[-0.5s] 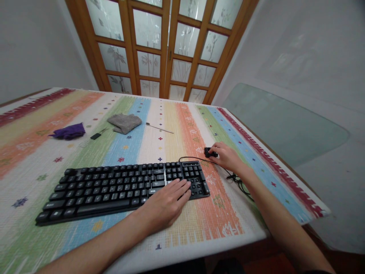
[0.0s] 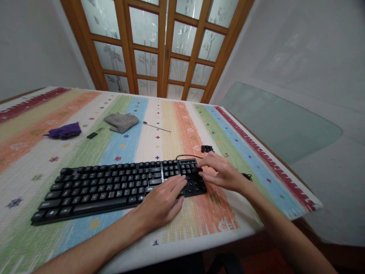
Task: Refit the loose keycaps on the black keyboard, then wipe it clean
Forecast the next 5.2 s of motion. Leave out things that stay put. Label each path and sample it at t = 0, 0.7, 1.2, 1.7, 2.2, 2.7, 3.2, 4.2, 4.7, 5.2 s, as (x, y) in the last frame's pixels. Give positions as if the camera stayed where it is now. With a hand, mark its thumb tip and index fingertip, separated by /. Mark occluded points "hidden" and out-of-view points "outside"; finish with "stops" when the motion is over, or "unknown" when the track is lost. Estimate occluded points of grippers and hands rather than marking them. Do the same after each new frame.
black keycap: (199, 169) (190, 189) (189, 188) hidden hidden hidden hidden hidden hidden hidden
black keycap: hidden (214, 153) (214, 153) (214, 153) (214, 153) (213, 152) (200, 188) (200, 186) hidden hidden
left hand: (182, 198)/(189, 183) (188, 194)/(190, 189) (189, 194)/(190, 190) (188, 195)/(190, 192) (187, 201)/(194, 191) (187, 205)/(195, 194) (190, 209)/(198, 202) (189, 199)/(194, 196) (189, 194)/(189, 191) (187, 195)/(187, 189)
right hand: (202, 171)/(198, 169) (194, 192)/(189, 194) (195, 193)/(189, 194) (191, 197)/(191, 199) (215, 155)/(213, 156) (213, 154)/(211, 154) (204, 190)/(199, 190) (200, 190)/(205, 198) (200, 194)/(198, 197) (206, 153)/(205, 153)

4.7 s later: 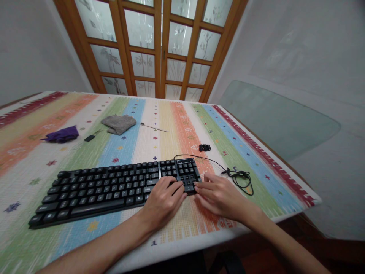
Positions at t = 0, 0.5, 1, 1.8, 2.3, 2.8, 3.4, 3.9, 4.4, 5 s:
black keycap: hidden (204, 149) (200, 149) (184, 182) (186, 188) hidden hidden hidden hidden hidden
black keycap: hidden hidden hidden hidden hidden (205, 149) (202, 151) (189, 181) (190, 184) hidden
left hand: (186, 194)/(187, 191) (184, 194)/(184, 189) (184, 194)/(185, 189) (182, 194)/(184, 191) (184, 196)/(186, 190) (183, 199)/(189, 191) (183, 200)/(189, 190) (183, 200)/(190, 191) (184, 202)/(192, 189) (187, 202)/(192, 188)
right hand: (198, 193)/(196, 196) (204, 152)/(203, 152) (200, 151)/(199, 153) (187, 185)/(186, 190) (186, 187)/(189, 193) (204, 153)/(203, 154) (201, 153)/(202, 153) (191, 183)/(191, 180) (194, 188)/(191, 191) (197, 194)/(186, 183)

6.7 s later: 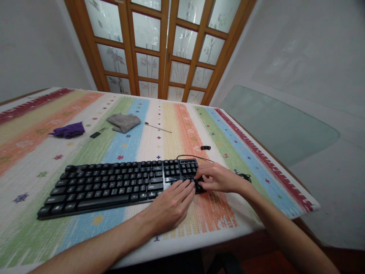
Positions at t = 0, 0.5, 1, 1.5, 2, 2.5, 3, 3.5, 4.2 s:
black keycap: (202, 148) (202, 148) (202, 148) (202, 148) (202, 148) (202, 148) (199, 147) (185, 177) (185, 177)
left hand: (188, 206)/(197, 191) (187, 206)/(197, 191) (187, 206)/(197, 191) (187, 206)/(197, 191) (188, 206)/(196, 192) (188, 207)/(196, 192) (189, 209)/(197, 197) stops
right hand: (200, 182)/(197, 183) (201, 182)/(201, 186) (200, 183)/(204, 189) (197, 187)/(204, 195) (207, 165)/(204, 167) (209, 150)/(205, 148) (199, 150)/(198, 150) (188, 178)/(185, 180) (188, 178)/(185, 179)

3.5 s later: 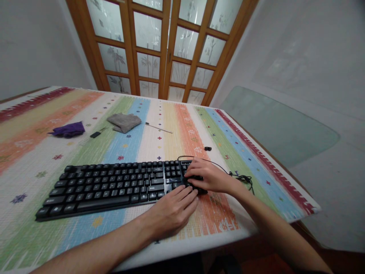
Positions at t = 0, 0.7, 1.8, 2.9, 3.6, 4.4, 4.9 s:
black keycap: (206, 148) (206, 148) (206, 149) (196, 174) (192, 180) (193, 181) hidden
left hand: (192, 210)/(199, 201) (191, 211)/(198, 201) (187, 203)/(193, 188) stops
right hand: (189, 180)/(186, 182) (189, 179)/(186, 181) (209, 151)/(207, 149) (198, 175)/(196, 172) (192, 181)/(195, 184) (192, 184)/(195, 185) (213, 152)/(212, 148)

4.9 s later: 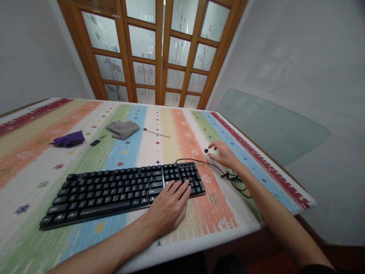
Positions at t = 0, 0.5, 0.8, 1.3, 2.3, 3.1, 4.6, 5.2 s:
black keyboard: (129, 191) (129, 191) (129, 191) (129, 191) (129, 191) (129, 191) (135, 189) (150, 179)
black keycap: (206, 151) (205, 150) (196, 171) (194, 177) hidden hidden hidden hidden
left hand: (186, 205)/(192, 190) (186, 205)/(192, 190) (187, 205)/(192, 190) (187, 205)/(192, 189) (187, 205)/(192, 190) (182, 202)/(185, 185) (142, 208)/(141, 168) (159, 197)/(155, 161)
right hand: (209, 154)/(208, 150) (205, 152)/(203, 151) (198, 173)/(195, 173) (195, 179)/(193, 183) (192, 179)/(199, 176) (201, 164)/(202, 170) (170, 208)/(170, 165) (182, 197)/(181, 159)

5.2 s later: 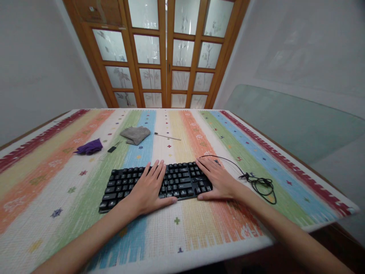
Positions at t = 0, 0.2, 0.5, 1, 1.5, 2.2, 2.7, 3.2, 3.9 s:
left hand: (175, 201)/(168, 165) (174, 201)/(168, 165) (173, 192)/(168, 165) (175, 191)/(168, 165) (177, 192)/(173, 168) (142, 186)/(138, 163) (143, 186)/(138, 164) (142, 186)/(138, 164) (137, 178)/(135, 162)
right hand: (198, 201)/(194, 162) (194, 197)/(190, 164) (191, 194)/(187, 166) (185, 192)/(182, 164) (177, 196)/(176, 167) (198, 183)/(196, 160) (196, 184)/(194, 160) (196, 188)/(190, 165) (208, 172)/(200, 157)

